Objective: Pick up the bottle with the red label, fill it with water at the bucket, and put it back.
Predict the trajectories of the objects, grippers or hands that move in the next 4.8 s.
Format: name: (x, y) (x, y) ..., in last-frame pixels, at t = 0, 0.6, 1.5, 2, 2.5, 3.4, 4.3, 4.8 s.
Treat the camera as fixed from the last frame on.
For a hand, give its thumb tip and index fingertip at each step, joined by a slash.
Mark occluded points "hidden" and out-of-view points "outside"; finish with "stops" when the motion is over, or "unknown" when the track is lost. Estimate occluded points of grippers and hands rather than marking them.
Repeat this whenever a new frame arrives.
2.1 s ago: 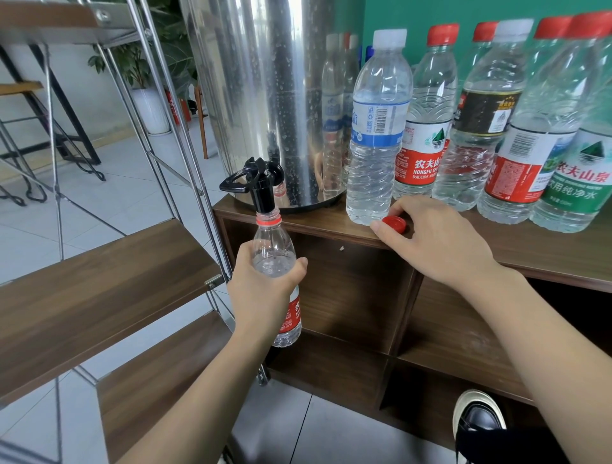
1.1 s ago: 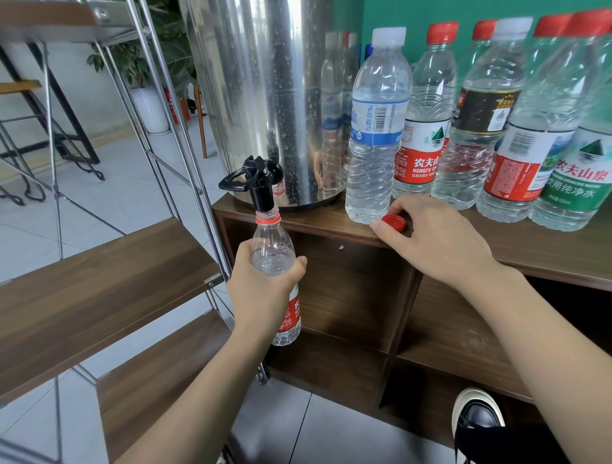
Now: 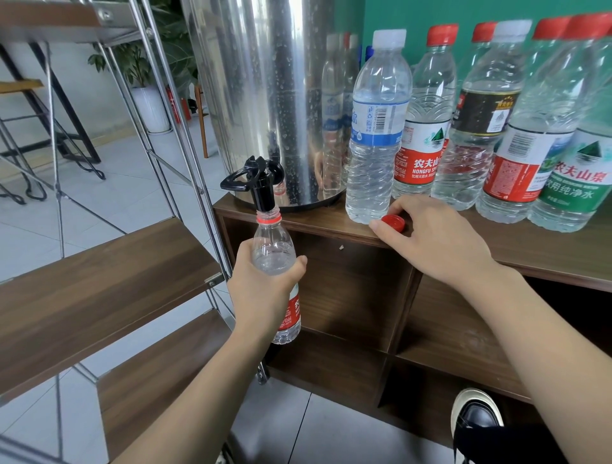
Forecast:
right hand: (374, 221)/(392, 224) (374, 221)/(392, 223) (330, 198)/(344, 196) (249, 192)/(260, 167) (234, 185)/(242, 172) (234, 188)/(243, 176) (233, 185)/(243, 177) (234, 182)/(245, 176)

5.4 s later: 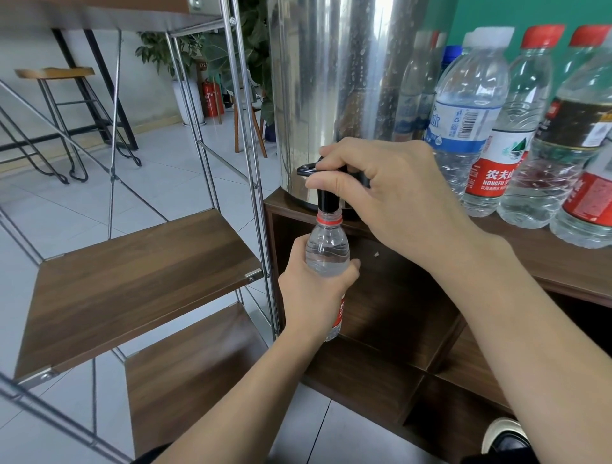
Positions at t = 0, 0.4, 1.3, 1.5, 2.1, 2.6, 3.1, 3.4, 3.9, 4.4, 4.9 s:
clear bottle with red label: (328, 278) (327, 279) (327, 277) (328, 279) (333, 294) (363, 311) (393, 337) (396, 339) (394, 341) (403, 346) (458, 350)
red bottle cap: hidden hidden hidden hidden (476, 236) (448, 256) (478, 273) (480, 283) (481, 294) (493, 298) (536, 273)
black tap lever: (310, 169) (313, 156) (329, 136) stops
left hand: (357, 259)/(325, 236) (357, 261)/(327, 238) (357, 260)/(328, 239) (359, 263)/(328, 240) (360, 273)/(332, 252) (399, 303)/(364, 267) (433, 336)/(400, 283) (433, 343)/(405, 291) (429, 349)/(409, 295) (443, 351)/(419, 297) (491, 338)/(459, 290)
right hand: (317, 168)/(321, 170) (321, 149)/(330, 158) (342, 143)/(341, 135) (395, 167)/(391, 170) (443, 237)/(458, 224) (408, 270)/(407, 229) (436, 288)/(411, 251) (434, 298)/(412, 263) (435, 306)/(415, 269) (449, 294)/(449, 285) (527, 283)/(522, 287)

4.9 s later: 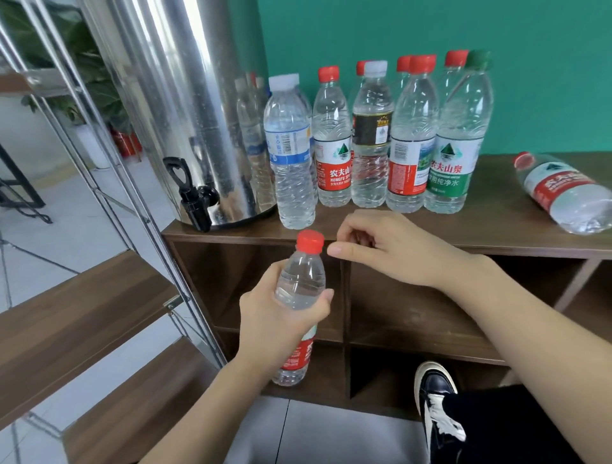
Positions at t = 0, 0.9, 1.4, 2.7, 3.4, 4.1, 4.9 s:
clear bottle with red label: (297, 308) (350, 161) (333, 148) stops
red bottle cap: (310, 240) (347, 79) (328, 75) stops
clear bottle with red label: (566, 194) (566, 194) (566, 194) (554, 203) (486, 212) (316, 273) (234, 323)
red bottle cap: (523, 161) (523, 161) (523, 161) (546, 164) (546, 183) (357, 227) (299, 233)
left hand: (331, 294)/(306, 265) (384, 152)/(349, 131) (327, 256)/(318, 238) (500, 252)/(472, 209) (465, 247)/(454, 206) (347, 283)/(316, 231) (266, 305)/(268, 285)
right hand: (330, 248)/(344, 252) (388, 231)/(392, 225) (349, 220)/(368, 222) (572, 197)/(545, 200) (583, 186)/(585, 177) (342, 219)/(347, 237) (297, 247)/(279, 232)

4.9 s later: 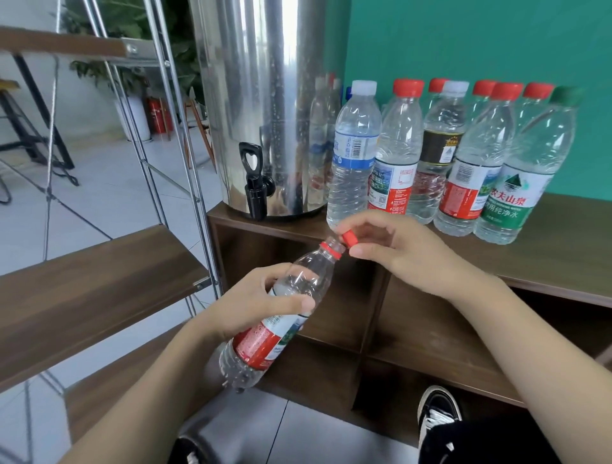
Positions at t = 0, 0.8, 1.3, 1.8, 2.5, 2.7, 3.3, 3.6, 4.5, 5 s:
black tap lever: (251, 159) (251, 159) (252, 159) (244, 193) (235, 191) stops
clear bottle with red label: (277, 316) (265, 294) (263, 279) (262, 276) (267, 275) (267, 273) (267, 274) (266, 273) (268, 272) (272, 277)
red bottle cap: (350, 238) hidden hidden hidden (366, 235) stops
left hand: (313, 304)/(312, 284) (292, 275)/(251, 258) (289, 261)/(252, 242) (290, 258)/(256, 238) (291, 257)/(264, 242) (291, 256)/(264, 240) (292, 255)/(262, 238) (290, 254)/(261, 238) (292, 254)/(266, 239) (294, 254)/(267, 241)
right hand: (352, 252)/(338, 234) (330, 220)/(340, 202) (242, 151)/(247, 155) (241, 208)/(240, 179) (362, 225)/(368, 223) (359, 233)/(367, 224) (356, 237)/(363, 226) (356, 238)/(362, 227) (352, 236)/(361, 229) (352, 235)/(362, 228)

